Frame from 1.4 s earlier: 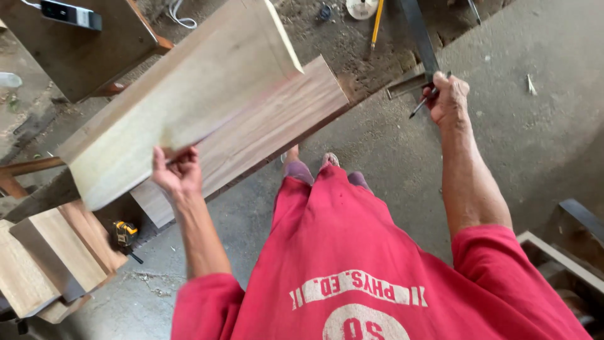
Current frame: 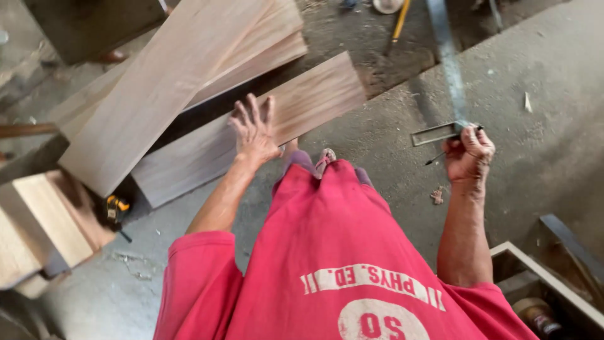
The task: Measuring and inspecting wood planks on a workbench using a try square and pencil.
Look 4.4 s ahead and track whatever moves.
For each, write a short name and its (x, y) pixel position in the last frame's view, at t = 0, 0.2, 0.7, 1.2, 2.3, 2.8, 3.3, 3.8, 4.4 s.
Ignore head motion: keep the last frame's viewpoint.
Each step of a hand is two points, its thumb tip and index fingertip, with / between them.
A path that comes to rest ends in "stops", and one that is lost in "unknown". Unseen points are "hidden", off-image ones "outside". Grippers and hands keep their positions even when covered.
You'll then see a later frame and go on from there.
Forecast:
narrow pinkish-brown wood plank: (250, 130) (253, 130) (244, 122) (184, 30) (283, 127) stops
metal try square: (451, 76) (454, 79) (462, 87) (470, 88) (421, 82) (397, 87) (398, 83) (385, 83) (370, 75)
black-tipped pen: (451, 146) (450, 151) (457, 160) (462, 159) (428, 152) (415, 149) (418, 149) (401, 152) (380, 146)
left hand: (281, 145)/(273, 93) (275, 145)/(271, 99) (257, 131)/(257, 117) (175, 52)/(148, 43) (266, 154)/(274, 170) (340, 172)/(333, 173) (358, 146)/(346, 134) (291, 108)/(280, 90) (359, 148)/(379, 114)
right hand: (471, 125)/(472, 129) (467, 132)/(467, 131) (474, 141)/(475, 139) (478, 141)/(480, 140) (438, 133)/(439, 129) (421, 129)/(420, 125) (423, 129)/(424, 127) (406, 131)/(409, 130) (386, 127)/(384, 126)

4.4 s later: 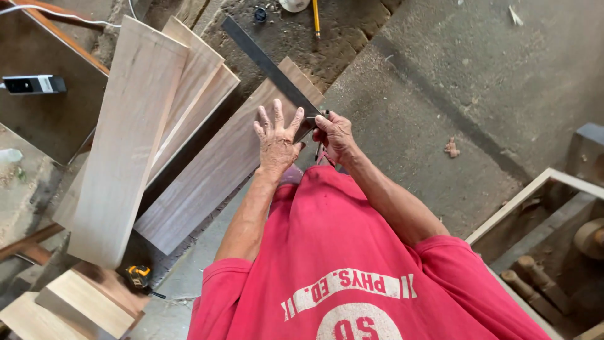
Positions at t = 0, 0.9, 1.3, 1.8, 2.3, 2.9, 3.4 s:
metal try square: (277, 77) (283, 77) (280, 76) (268, 82) (263, 83) (264, 80) (269, 74)
black-tipped pen: (322, 137) (324, 136) (322, 136) (340, 99) (286, 81) (292, 86) (354, 133)
left hand: (303, 147)/(302, 109) (304, 146)/(306, 112) (302, 145)/(305, 111) (294, 145)/(298, 116) (287, 146)/(295, 117) (290, 145)/(297, 116) (296, 138)/(292, 119)
right hand: (318, 117)/(316, 116) (319, 117)/(317, 117) (318, 116)/(315, 114) (333, 88)/(344, 90) (288, 87)/(287, 73) (292, 90)/(289, 82) (353, 125)/(348, 125)

